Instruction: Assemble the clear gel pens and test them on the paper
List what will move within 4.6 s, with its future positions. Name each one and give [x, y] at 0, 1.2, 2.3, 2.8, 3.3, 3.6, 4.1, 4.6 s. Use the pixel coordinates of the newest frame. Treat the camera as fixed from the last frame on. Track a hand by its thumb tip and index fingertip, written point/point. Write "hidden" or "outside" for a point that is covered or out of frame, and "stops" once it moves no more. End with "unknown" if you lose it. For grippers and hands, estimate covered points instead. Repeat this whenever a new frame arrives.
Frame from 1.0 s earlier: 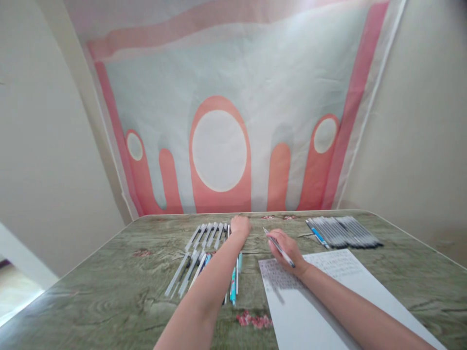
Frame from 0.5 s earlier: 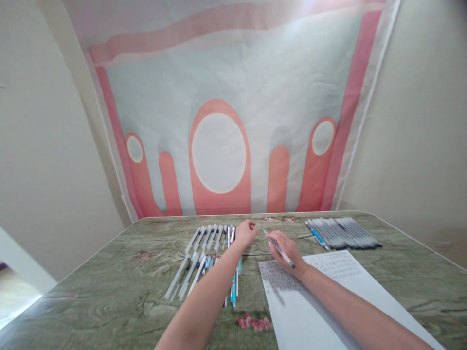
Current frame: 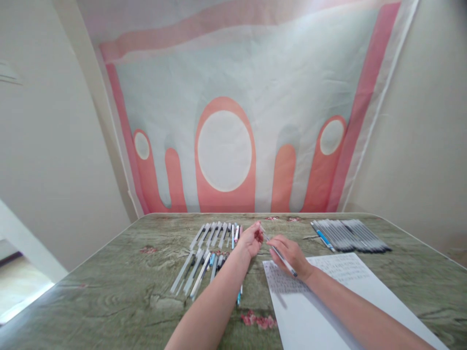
clear gel pen: [281, 256] [281, 253] [279, 250] [288, 246] [306, 229] [309, 231] [311, 227] [319, 236]
left hand: [259, 224]/[260, 224] [267, 227]/[267, 225] [280, 244]/[271, 228] [297, 277]/[285, 255] outside/[304, 296] outside/[304, 298] [300, 329]/[285, 299] unknown
right hand: [275, 252]/[268, 245] [276, 247]/[271, 244] [283, 237]/[283, 239] [287, 246]/[289, 242] [305, 231]/[308, 232] [310, 235]/[313, 234] [315, 232]/[318, 231] [283, 242]/[280, 242]

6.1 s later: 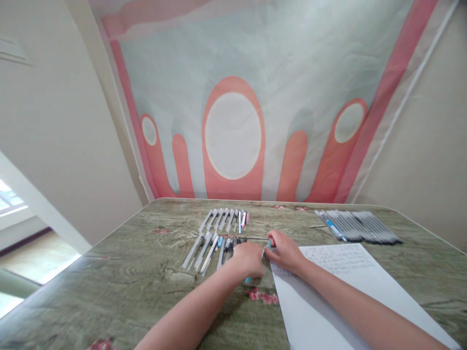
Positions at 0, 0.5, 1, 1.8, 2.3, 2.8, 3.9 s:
teal pen barrel: [250, 276] [248, 268] [261, 238] [267, 239] [267, 237] [270, 234] [274, 236]
white pen refill: [263, 253] [262, 246] [266, 221] [273, 227] [285, 222] [278, 223] [285, 223]
mint green pen cap: [270, 244] [278, 237] [274, 233] hidden hidden hidden hidden
left hand: [259, 275]/[257, 262] [257, 262]/[253, 255] [263, 239]/[260, 239] [266, 248]/[264, 245] [269, 245]/[268, 241] [269, 242]/[271, 240] [268, 245]/[269, 249]
right hand: [268, 249]/[269, 241] [277, 240]/[277, 230] [275, 237]/[275, 229] [276, 232]/[274, 234] [290, 219]/[289, 224] [279, 227]/[276, 231] [288, 220]/[286, 220]

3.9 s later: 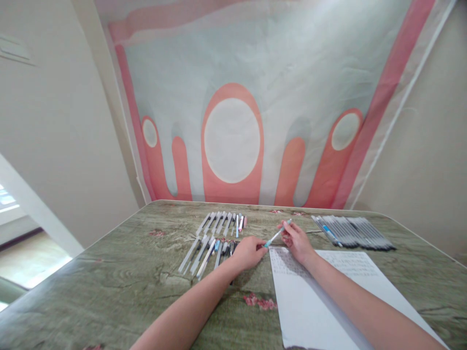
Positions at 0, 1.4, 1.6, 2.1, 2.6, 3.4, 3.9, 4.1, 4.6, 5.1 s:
teal pen barrel: [271, 240] [268, 236] [268, 236] [267, 238] [267, 236] [261, 234] [260, 234] [262, 235] [261, 235] [260, 223]
left hand: [266, 250]/[267, 253] [264, 244]/[267, 242] [265, 244]/[268, 243] [263, 244]/[264, 240] [261, 244]/[263, 239] [253, 237]/[257, 234] [250, 236]/[256, 234] [251, 236]/[256, 233] [252, 236]/[258, 235] [253, 229]/[247, 215]
right hand: [286, 224]/[284, 225] [278, 230]/[273, 232] [278, 231]/[273, 233] [278, 232]/[274, 236] [280, 230]/[281, 238] [274, 235]/[274, 237] [272, 237]/[272, 239] [271, 240]/[270, 237] [272, 238]/[275, 249] [278, 231]/[275, 241]

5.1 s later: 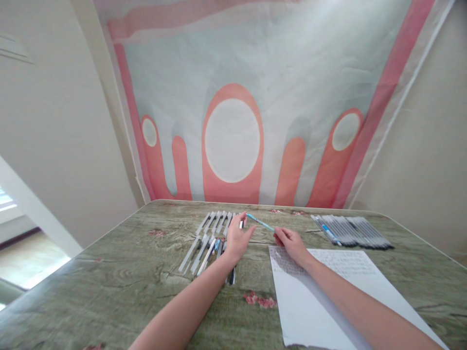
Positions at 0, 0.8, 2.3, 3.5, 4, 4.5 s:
teal pen barrel: [260, 223] [261, 222] [361, 264] [329, 251] [280, 248] [283, 250]
right hand: [278, 230]/[275, 240] [271, 238]/[268, 239] [331, 269]/[333, 273] [305, 247]/[301, 248] [276, 237]/[271, 231] [275, 237]/[272, 231]

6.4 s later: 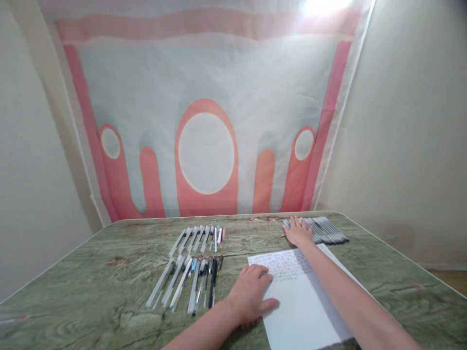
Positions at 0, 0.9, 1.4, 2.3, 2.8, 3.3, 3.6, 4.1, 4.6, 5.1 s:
teal pen barrel: [287, 226] [299, 239] stops
black pen barrel: [213, 280] [213, 280] [213, 280] [213, 280] [213, 280] [212, 286] [215, 280] [218, 277] [221, 270] [226, 261]
thin gel pen refill: hidden hidden hidden hidden hidden hidden hidden hidden [235, 255] [234, 245]
right hand: [285, 225]/[292, 218] [291, 225]/[298, 220] [302, 223]/[316, 222] [282, 228]/[288, 221] [228, 261]/[222, 263] [228, 276]/[225, 274] [227, 271]/[227, 271] [229, 276]/[227, 275] [233, 256]/[234, 256] [235, 244]/[234, 251]

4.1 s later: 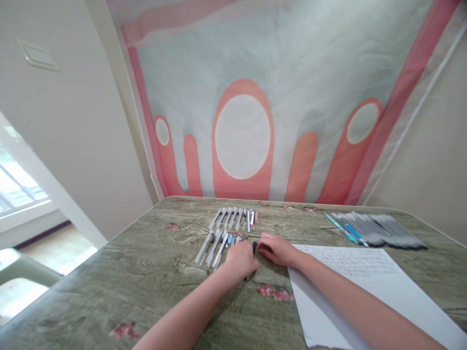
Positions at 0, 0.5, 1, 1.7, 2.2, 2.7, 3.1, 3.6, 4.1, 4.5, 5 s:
black pen barrel: [254, 250] [256, 244] [262, 237] [266, 234] [268, 235] [267, 229] [260, 229] [262, 231] stops
thin gel pen refill: hidden [268, 235] [268, 226] [286, 217] [285, 219] [275, 219] hidden hidden hidden hidden hidden
left hand: [251, 262]/[250, 253] [255, 254]/[252, 253] [261, 247]/[260, 246] [261, 243]/[264, 240] [262, 244]/[266, 240] [261, 242]/[264, 239] [258, 238]/[261, 236] [259, 240]/[262, 237] stops
right hand: [262, 251]/[260, 250] [266, 235]/[267, 236] [270, 225]/[268, 231] [299, 209]/[295, 214] [297, 209]/[293, 213] [280, 215]/[275, 220] [272, 241]/[264, 243] [270, 234]/[268, 233] [276, 219]/[273, 217] [272, 223]/[268, 220] [273, 222]/[270, 227]

